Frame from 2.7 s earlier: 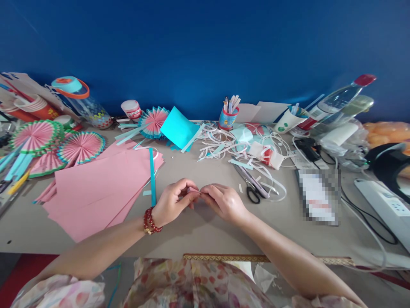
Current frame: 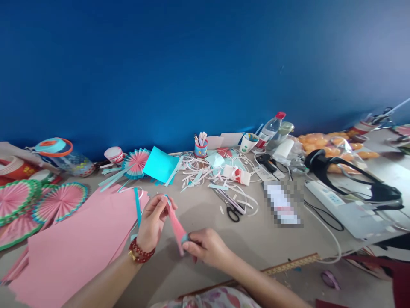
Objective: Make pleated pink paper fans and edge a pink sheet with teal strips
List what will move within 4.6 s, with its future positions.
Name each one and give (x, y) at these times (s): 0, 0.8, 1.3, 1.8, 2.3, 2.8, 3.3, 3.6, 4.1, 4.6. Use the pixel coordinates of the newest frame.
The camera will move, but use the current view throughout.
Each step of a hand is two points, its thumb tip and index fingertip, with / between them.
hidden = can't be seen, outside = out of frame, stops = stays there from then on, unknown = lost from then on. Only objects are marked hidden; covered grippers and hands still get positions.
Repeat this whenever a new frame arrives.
pleated pink paper with teal edges: (177, 227) (188, 230) (190, 227) (190, 226) (192, 229) (192, 230) (192, 229) (192, 230) (191, 230) (194, 234)
black-handled scissors: (229, 207) (231, 208) (216, 227) (204, 226) (205, 228) (205, 231) (204, 230) (206, 231) (204, 230) (202, 229)
left hand: (167, 198)/(167, 202) (182, 207)/(182, 208) (179, 207)/(177, 210) (175, 213)/(175, 213) (176, 216)/(176, 216) (175, 217)/(175, 218) (176, 217)/(175, 217) (176, 218)/(176, 219) (175, 217)/(175, 217) (181, 221)/(180, 222)
right hand: (183, 241)/(187, 250) (240, 214)/(240, 214) (222, 236)/(219, 235) (212, 232)/(211, 230) (211, 234)/(214, 234) (210, 237)/(215, 236) (210, 237)/(215, 238) (208, 237)/(214, 238) (206, 236)/(213, 238) (205, 241)/(211, 237)

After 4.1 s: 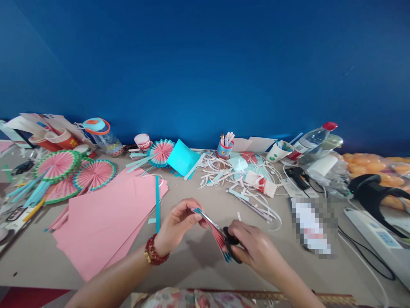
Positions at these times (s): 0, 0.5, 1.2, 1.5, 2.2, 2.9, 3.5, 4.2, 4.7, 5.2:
pleated pink paper with teal edges: (215, 232) (218, 236) (217, 235) (218, 237) (217, 230) (208, 222) (199, 211) (201, 207) (196, 204) (194, 199)
black-handled scissors: (225, 234) (222, 232) (222, 232) (221, 231) (237, 215) stops
left hand: (200, 214)/(199, 214) (206, 220)/(203, 220) (204, 218)/(203, 220) (207, 221)/(207, 224) (200, 211)/(199, 211) (196, 204)/(194, 206) (187, 195)/(188, 198) (200, 205)/(200, 203) (193, 200)/(194, 202) (198, 204)/(199, 206)
right hand: (228, 241)/(232, 245) (224, 245)/(231, 243) (224, 242)/(230, 242) (222, 242)/(230, 241) (243, 222)/(248, 220) (208, 232)/(208, 223) (203, 220)/(204, 229) (206, 215)/(203, 220) (204, 215)/(209, 226) (203, 215)/(207, 223)

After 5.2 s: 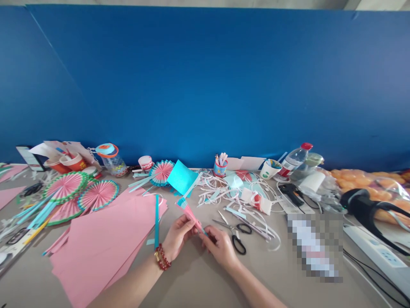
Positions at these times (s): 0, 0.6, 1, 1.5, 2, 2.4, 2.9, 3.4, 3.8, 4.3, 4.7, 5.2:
pleated pink paper with teal edges: (192, 216) (193, 220) (193, 219) (192, 221) (195, 224) (196, 227) (202, 237) (202, 239) (202, 234) stops
left hand: (195, 221)/(196, 223) (195, 224)/(196, 226) (194, 223)/(194, 227) (193, 221)/(193, 225) (195, 223)/(193, 225) (196, 227)/(195, 231) (201, 238)/(199, 243) (201, 236)/(199, 244) (201, 231)/(201, 241) (201, 231)/(202, 240) stops
right hand: (200, 233)/(205, 243) (199, 245)/(205, 250) (199, 243)/(204, 248) (199, 243)/(200, 246) (201, 240)/(200, 238) (202, 237)/(203, 223) (208, 230)/(213, 212) (207, 231)/(211, 211) (206, 231)/(212, 210) (204, 232)/(205, 232) stops

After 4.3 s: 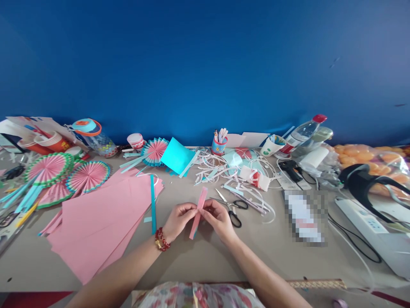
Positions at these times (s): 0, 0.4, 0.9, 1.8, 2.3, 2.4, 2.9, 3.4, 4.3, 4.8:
pleated pink paper with teal edges: (199, 212) (199, 212) (199, 212) (199, 215) (197, 218) (196, 219) (197, 222) (198, 211) (197, 219) (196, 219)

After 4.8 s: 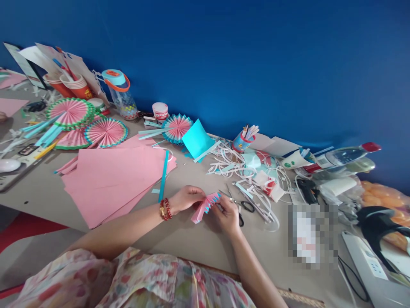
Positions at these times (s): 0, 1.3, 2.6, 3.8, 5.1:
pleated pink paper with teal edges: (204, 206) (201, 210) (202, 211) (208, 215) (218, 211)
left hand: (207, 198)/(204, 205) (206, 200)/(201, 205) (209, 203)/(202, 205) (209, 206)/(210, 213) (225, 202)/(226, 204)
right hand: (211, 201)/(210, 206) (212, 206)/(203, 202) (215, 207)/(207, 202) (217, 209)/(217, 211) (232, 203)/(229, 212)

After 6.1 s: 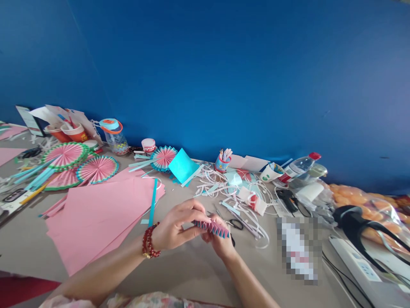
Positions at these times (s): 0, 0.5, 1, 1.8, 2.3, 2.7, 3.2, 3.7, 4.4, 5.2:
pleated pink paper with teal edges: (212, 228) (205, 213) (200, 207) (201, 210) (199, 209) (198, 210) (201, 210) (205, 208) (203, 208) (193, 210)
left hand: (203, 229)/(212, 224) (203, 215)/(204, 205) (204, 216)/(206, 206) (194, 201)/(195, 200) (200, 209)/(201, 207) (198, 208)/(201, 208) (204, 218)/(203, 200) (201, 214)/(202, 203) (198, 213)/(197, 208) (194, 209)/(196, 207)
right hand: (208, 224)/(210, 231) (213, 217)/(210, 223) (208, 220)/(205, 227) (206, 223)/(207, 233) (204, 224)/(203, 228) (201, 222)/(199, 233) (204, 222)/(199, 228) (211, 218)/(204, 228) (211, 217)/(203, 228) (197, 220)/(192, 230)

